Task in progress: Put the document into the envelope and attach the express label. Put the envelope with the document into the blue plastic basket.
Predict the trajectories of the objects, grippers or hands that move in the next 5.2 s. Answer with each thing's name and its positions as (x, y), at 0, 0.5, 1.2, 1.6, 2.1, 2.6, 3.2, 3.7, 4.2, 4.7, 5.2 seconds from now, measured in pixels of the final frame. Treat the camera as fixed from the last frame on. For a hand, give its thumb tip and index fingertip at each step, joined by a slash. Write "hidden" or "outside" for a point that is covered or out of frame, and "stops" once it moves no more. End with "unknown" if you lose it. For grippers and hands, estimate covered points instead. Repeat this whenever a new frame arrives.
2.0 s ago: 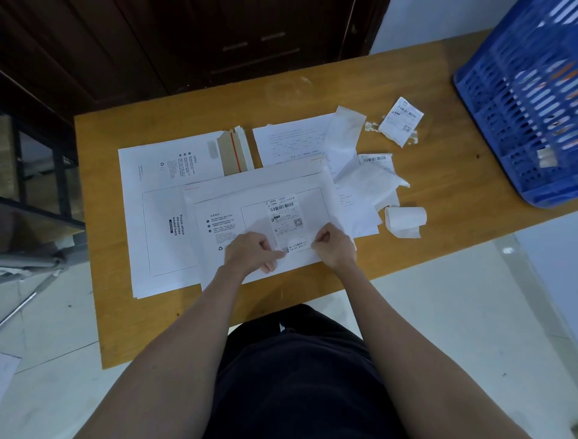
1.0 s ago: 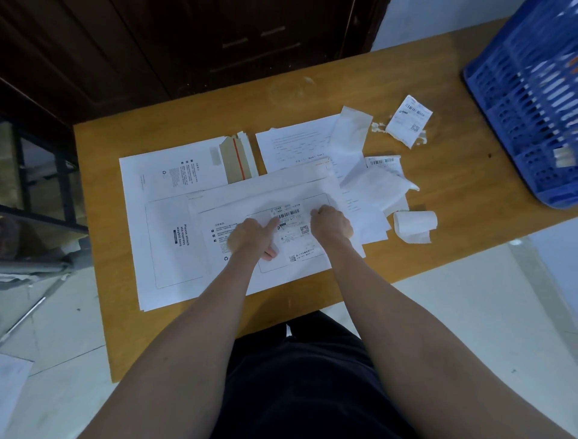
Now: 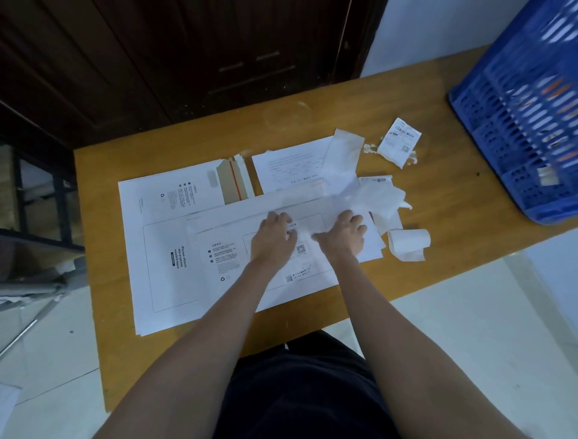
white and orange express envelope with shipping label: (269, 249) (271, 247) (261, 242) (278, 210) (252, 198) (253, 217) (257, 216) (263, 230) (259, 194) (327, 166) outside
left hand: (294, 229)/(290, 222) (318, 215)/(302, 213) (316, 198)/(295, 185) (294, 159)/(290, 151) (222, 170)/(240, 172) (197, 198)/(190, 208) (198, 207)/(190, 208) (207, 227)/(201, 231) (201, 193)/(192, 192) (263, 157)/(243, 147) (525, 52)/(494, 32)
right hand: (318, 235)/(348, 218) (336, 214)/(338, 219) (323, 199)/(313, 202) (295, 202)/(290, 209) (316, 191)/(307, 215) (318, 192)/(333, 187) (314, 192)/(343, 181) (317, 199)/(343, 185) (320, 167)/(352, 152) (395, 143)/(428, 131) outside

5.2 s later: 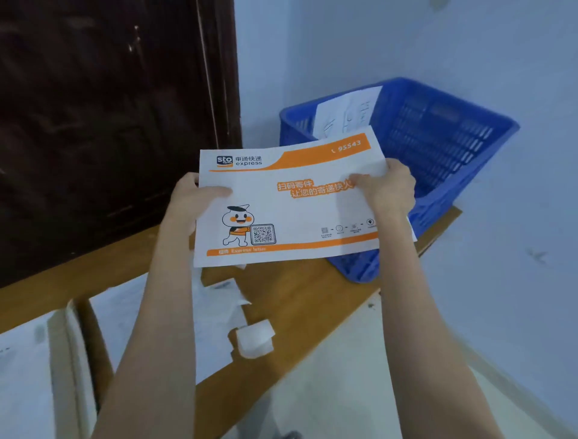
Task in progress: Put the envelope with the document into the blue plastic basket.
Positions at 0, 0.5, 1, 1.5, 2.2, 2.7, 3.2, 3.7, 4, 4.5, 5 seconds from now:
white and orange express envelope with shipping label: (295, 199) (407, 141) (412, 125) (402, 135) (377, 177) (374, 189) (374, 191) (395, 180) (395, 180) (395, 180) hidden
left hand: (230, 190)/(215, 181) (343, 126)/(334, 118) (363, 118)/(354, 115) (360, 139)/(344, 137) (347, 190)/(335, 191) (350, 203)/(331, 207) (345, 205)/(328, 213) (346, 171)/(342, 185) (347, 129)/(353, 145) (281, 118)/(290, 139) (83, 341)/(111, 345)
right hand: (350, 173)/(374, 166) (454, 124)/(481, 120) (445, 116)/(459, 116) (416, 132)/(430, 126) (385, 170)/(393, 166) (382, 181)/(393, 168) (384, 183)/(395, 171) (369, 146)/(375, 147) (369, 119)/(368, 127) (318, 103)/(315, 126) (144, 258)/(150, 272)

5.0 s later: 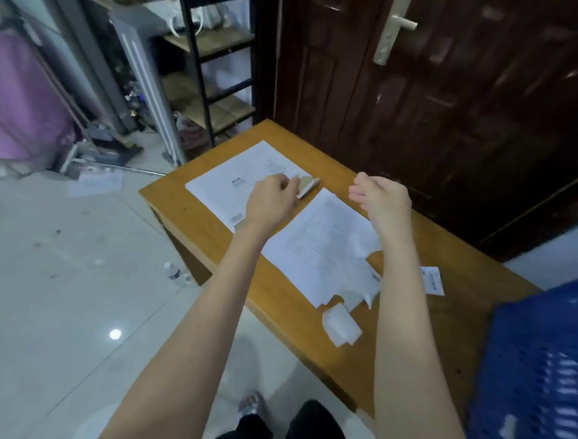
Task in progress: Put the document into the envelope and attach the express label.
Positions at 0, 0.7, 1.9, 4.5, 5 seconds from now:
white cardboard envelope with open flap: (246, 186) (246, 186) (244, 192) (257, 175) (255, 175)
left hand: (294, 177)/(296, 196) (223, 163)/(225, 170) (223, 181)/(206, 161) (272, 162)/(287, 158) (272, 159)/(285, 152)
right hand: (360, 175)/(352, 185) (296, 161)/(291, 166) (276, 203)/(276, 200) unknown

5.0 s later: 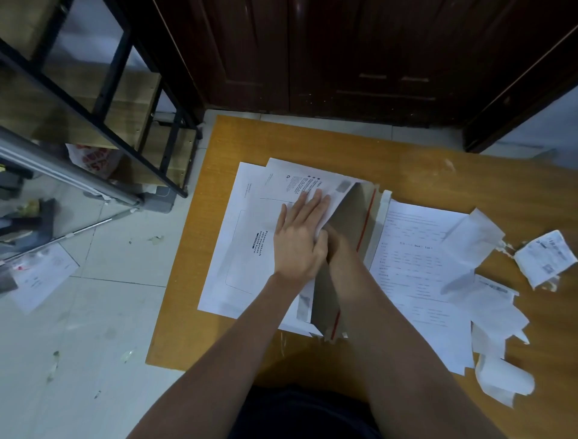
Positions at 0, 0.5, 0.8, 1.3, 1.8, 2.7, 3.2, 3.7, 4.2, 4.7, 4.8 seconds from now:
white cardboard envelope with open flap: (294, 244) (290, 248) (293, 251) (311, 255) (314, 256) (311, 251) (298, 252) (295, 248) stops
printed document sheet: (420, 276) (420, 276) (420, 276) (420, 276) (414, 283) (418, 285) (422, 288) (412, 280) (411, 280) (416, 280) (416, 280)
left hand: (321, 225)/(326, 195) (317, 221)/(321, 189) (321, 224)/(326, 196) (343, 239)/(350, 210) (347, 240)/(353, 210) (337, 229)/(348, 202) (321, 234)/(332, 209) (321, 229)/(329, 203) stops

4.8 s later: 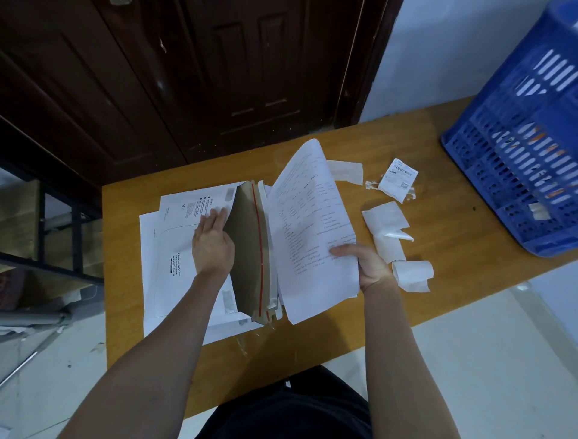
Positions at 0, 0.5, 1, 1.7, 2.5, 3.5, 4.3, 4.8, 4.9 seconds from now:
white cardboard envelope with open flap: (210, 257) (209, 256) (209, 257) (212, 254) (222, 257) (221, 256) (226, 253) (233, 248) (235, 246)
printed document sheet: (312, 234) (302, 228) (291, 251) (297, 247) (278, 230) (276, 242) (260, 236) stops
left hand: (225, 230)/(221, 207) (223, 230)/(220, 208) (221, 228)/(218, 206) (224, 225)/(219, 203) (236, 228)/(230, 204) (235, 227)/(230, 203) (233, 220)/(227, 196) (234, 215)/(222, 192) (234, 213)/(222, 190)
right hand: (326, 254)/(315, 237) (326, 254)/(315, 235) (316, 269)/(306, 255) (320, 265)/(309, 251) (282, 243)/(289, 236) (291, 244)/(294, 235) (259, 256)/(262, 245) (290, 226)/(298, 216) (289, 228)/(299, 216)

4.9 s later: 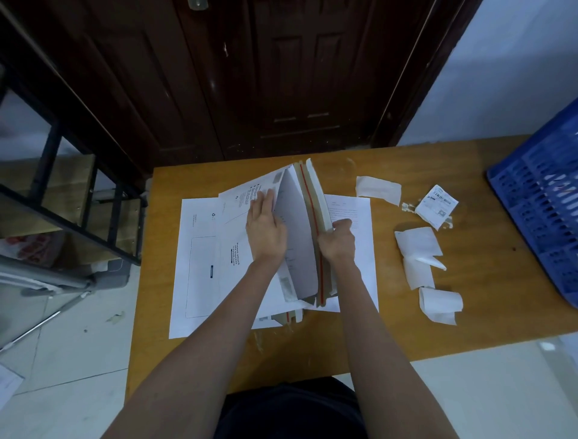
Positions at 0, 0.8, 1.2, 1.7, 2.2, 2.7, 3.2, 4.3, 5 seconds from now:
white cardboard envelope with open flap: (269, 243) (293, 275) (287, 274) (288, 275) (286, 276) (289, 277) (289, 277) (290, 281) (291, 282)
printed document sheet: (298, 235) (277, 227) (268, 234) (271, 236) (272, 241) (271, 244) hidden hidden hidden
left hand: (274, 211)/(267, 188) (254, 248)/(219, 230) (248, 256)/(212, 237) (261, 256)/(240, 226) (258, 256)/(241, 232) (258, 261)/(248, 241) (254, 261)/(241, 240) (257, 266)/(241, 251) (248, 259)/(236, 250)
right hand: (323, 235)/(334, 225) (306, 214)/(293, 200) (302, 222)/(289, 205) (286, 252)/(288, 231) (289, 252)/(291, 236) (286, 246)/(292, 242) (314, 245)/(323, 233) stops

